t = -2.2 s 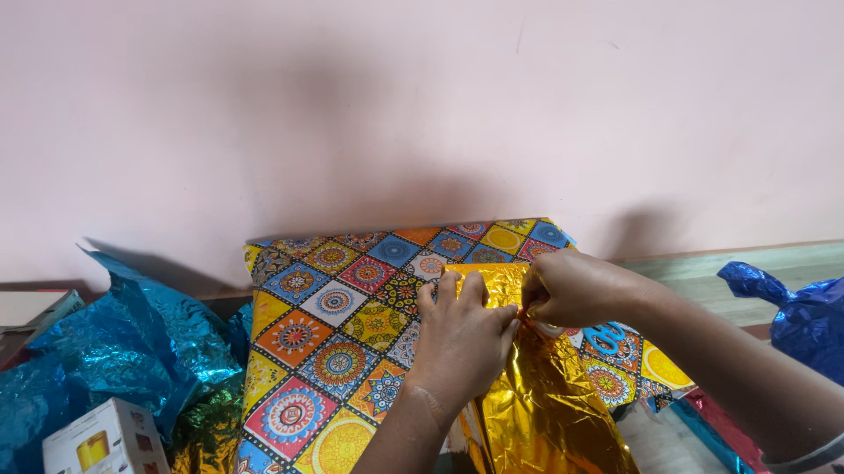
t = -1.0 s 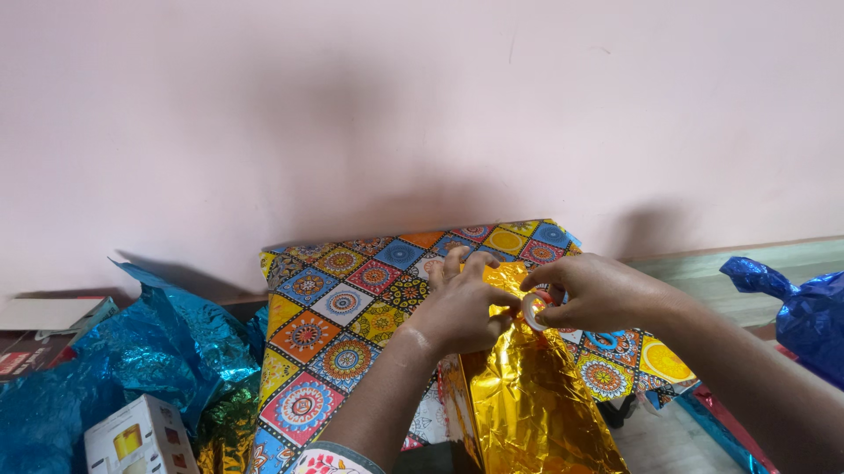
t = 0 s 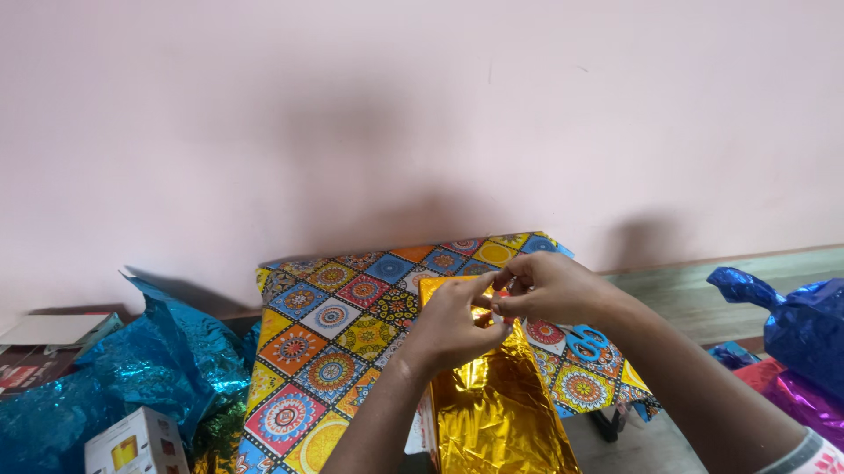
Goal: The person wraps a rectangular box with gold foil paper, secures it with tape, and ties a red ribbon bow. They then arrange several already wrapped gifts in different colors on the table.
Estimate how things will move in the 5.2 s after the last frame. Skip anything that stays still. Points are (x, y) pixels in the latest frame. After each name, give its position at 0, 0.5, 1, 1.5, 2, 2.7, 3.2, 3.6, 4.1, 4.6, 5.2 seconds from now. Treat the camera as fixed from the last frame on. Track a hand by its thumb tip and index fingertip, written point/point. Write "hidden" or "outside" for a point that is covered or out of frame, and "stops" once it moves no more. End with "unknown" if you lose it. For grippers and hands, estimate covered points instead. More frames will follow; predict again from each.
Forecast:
small red tape roll: (501, 303) (512, 294) (515, 292) (506, 294) (505, 288) (507, 287) (507, 288) (488, 264) (493, 278) (515, 272) (593, 328)
blue-handled scissors: (575, 338) (575, 338) (587, 340) (606, 322) (601, 346) (565, 325) (562, 322) (577, 314) (593, 344) hidden hidden
left hand: (507, 319)/(513, 278) (530, 309)/(506, 274) (529, 308)/(506, 282) (521, 311)/(504, 280) (518, 302)/(499, 279) (519, 302)/(504, 278) (521, 304)/(506, 281) (503, 276)/(493, 261) (497, 272)/(494, 278) (519, 262)/(520, 289) (571, 292)/(575, 333)
right hand: (492, 305)/(497, 293) (561, 305)/(553, 298) (599, 356)/(603, 347) (611, 338)/(612, 323) (619, 367)/(616, 336) (586, 345)/(577, 322) (580, 342)/(569, 317) (598, 331)/(590, 307) (616, 362)/(624, 360) (602, 314)/(590, 297) (642, 364)/(634, 344)

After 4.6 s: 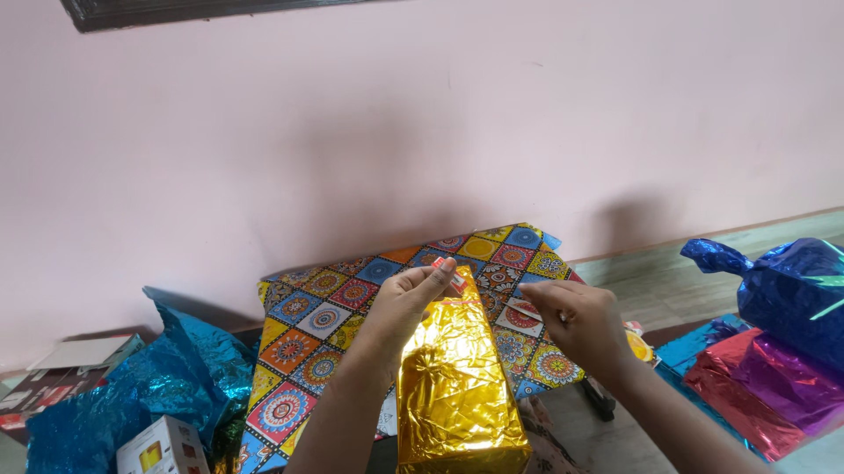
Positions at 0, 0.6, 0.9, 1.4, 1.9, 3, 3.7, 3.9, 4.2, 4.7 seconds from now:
small red tape roll: (450, 273) (490, 313) (506, 356) (507, 389) (541, 348) (501, 401) (505, 399) stops
left hand: (449, 264)/(458, 287) (474, 286)/(488, 320) (480, 325)/(507, 337) (486, 400)/(497, 375) outside outside outside outside outside outside
right hand: (537, 303)/(526, 289) (527, 339)/(508, 323) (555, 371)/(546, 363) (547, 368)/(545, 362) (572, 349)/(571, 349) (532, 404)/(531, 394) stops

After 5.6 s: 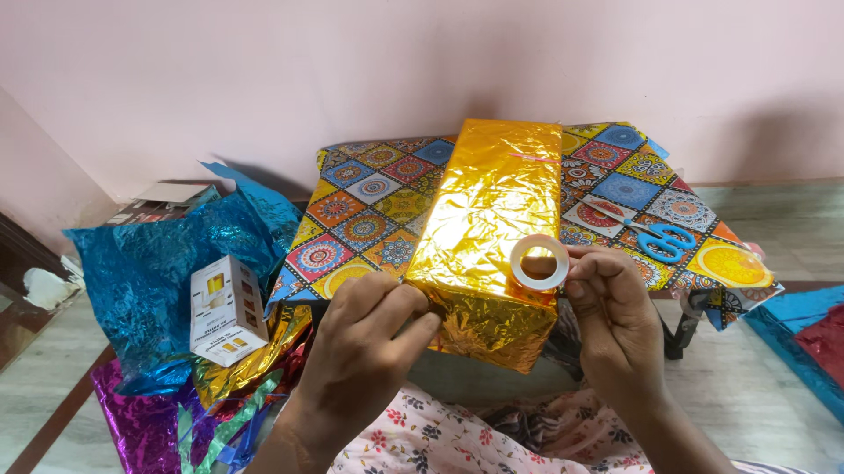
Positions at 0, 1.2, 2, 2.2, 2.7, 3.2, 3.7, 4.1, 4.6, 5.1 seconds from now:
gold foil wrapped box: (494, 237) (511, 225) (505, 200) (507, 199) (506, 199) (511, 212) (513, 205) (498, 198) stops
small red tape roll: (539, 263) (518, 393) (478, 351) (483, 354) (461, 423) outside (489, 413) (508, 393) (508, 415) (535, 429)
thin red tape strip: hidden hidden hidden hidden hidden hidden (479, 287) (493, 333) stops
left hand: (425, 333)/(432, 314) (470, 280)/(459, 275) (474, 291)/(462, 275) (473, 287)/(461, 278) (478, 286)/(460, 282) (481, 281)/(468, 271) (488, 248)/(473, 242) (477, 369)/(462, 329) (483, 426)/(477, 409) (505, 420)/(493, 412)
right hand: (574, 284)/(572, 273) (552, 379)/(541, 365) (500, 330)/(518, 309) (501, 331)/(523, 310) (522, 346)/(537, 331) outside/(439, 458) (494, 412)/(489, 396) (519, 394)/(512, 374) (525, 420)/(513, 391) (567, 392)/(519, 403)

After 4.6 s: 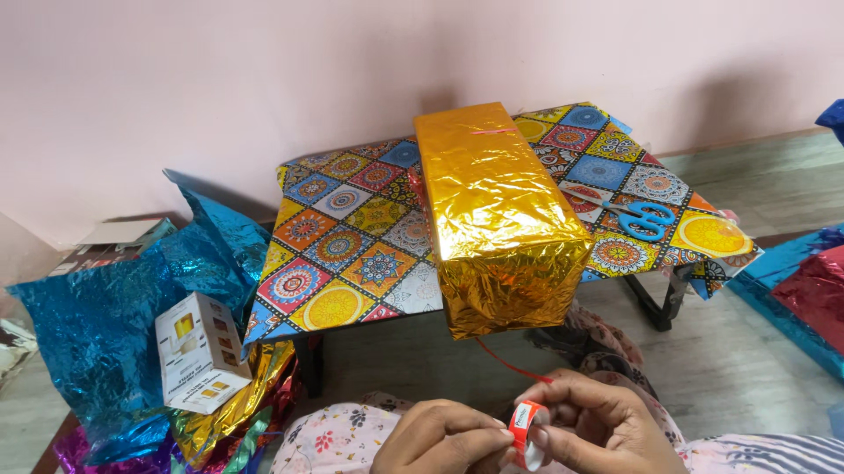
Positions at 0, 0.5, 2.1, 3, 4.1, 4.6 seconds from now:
small red tape roll: (529, 433) (558, 444) hidden (575, 376) stops
thin red tape strip: (508, 365) (508, 365) (508, 365) (468, 354) hidden (497, 334)
left hand: (508, 452)/(500, 437) (527, 440)/(515, 434) (529, 459)/(512, 435) (475, 381)/(475, 373) (485, 336)/(488, 318) (477, 326)/(478, 294)
right hand: (544, 433)/(527, 403) (584, 398)/(536, 416) unknown

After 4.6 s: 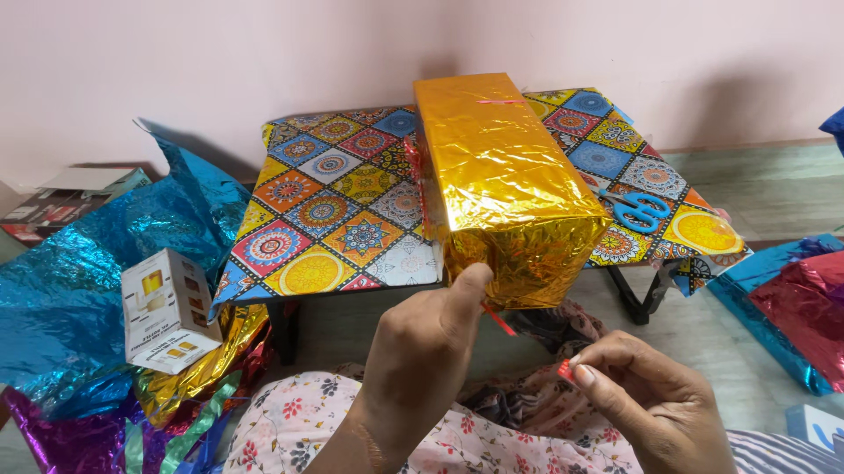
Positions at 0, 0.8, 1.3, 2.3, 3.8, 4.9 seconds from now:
gold foil wrapped box: (504, 188) (525, 186) (508, 173) (506, 176) (489, 166) (490, 167)
small red tape roll: (568, 371) (575, 364) (569, 367) hidden (499, 249) (495, 249)
left hand: (475, 310)/(481, 277) (504, 287)/(514, 281) (475, 238)/(482, 179) (458, 209)/(456, 191) (452, 260)/(463, 198) (468, 236)/(457, 192)
right hand: (586, 378)/(580, 372) (593, 368)/(586, 361) (585, 370)/(581, 366) (481, 260)/(485, 244) (476, 231)/(500, 228) (499, 273)/(507, 242)

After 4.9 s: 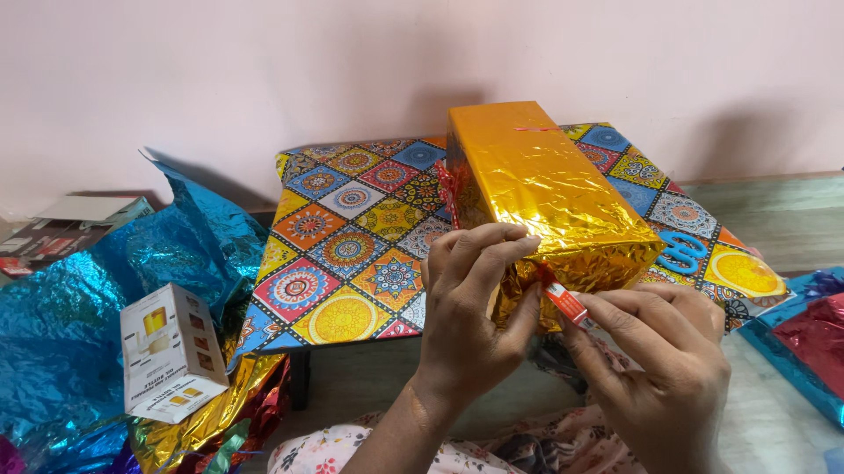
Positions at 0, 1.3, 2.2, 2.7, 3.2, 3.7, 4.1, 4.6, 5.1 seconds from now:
small red tape roll: (566, 302) (568, 336) (552, 338) (532, 338) stops
blue-handled scissors: (673, 248) (673, 248) (653, 241) (667, 242) (685, 269) (713, 265) (647, 340) (573, 364) (552, 374)
left hand: (538, 288)/(533, 243) (515, 320)/(496, 309) (541, 328)/(536, 293) (542, 319)/(526, 297) (535, 299)/(523, 298) (536, 297)/(523, 303) (527, 297)/(516, 302) (524, 296)/(516, 301) (531, 291)/(520, 302)
right hand: (570, 328)/(582, 296) (562, 362)/(583, 331) (681, 250)/(673, 231) (675, 267)/(697, 249) (694, 291)/(717, 287) (730, 280)/(725, 260) (700, 379)/(646, 323) (595, 400)/(565, 353) (601, 410)/(536, 379)

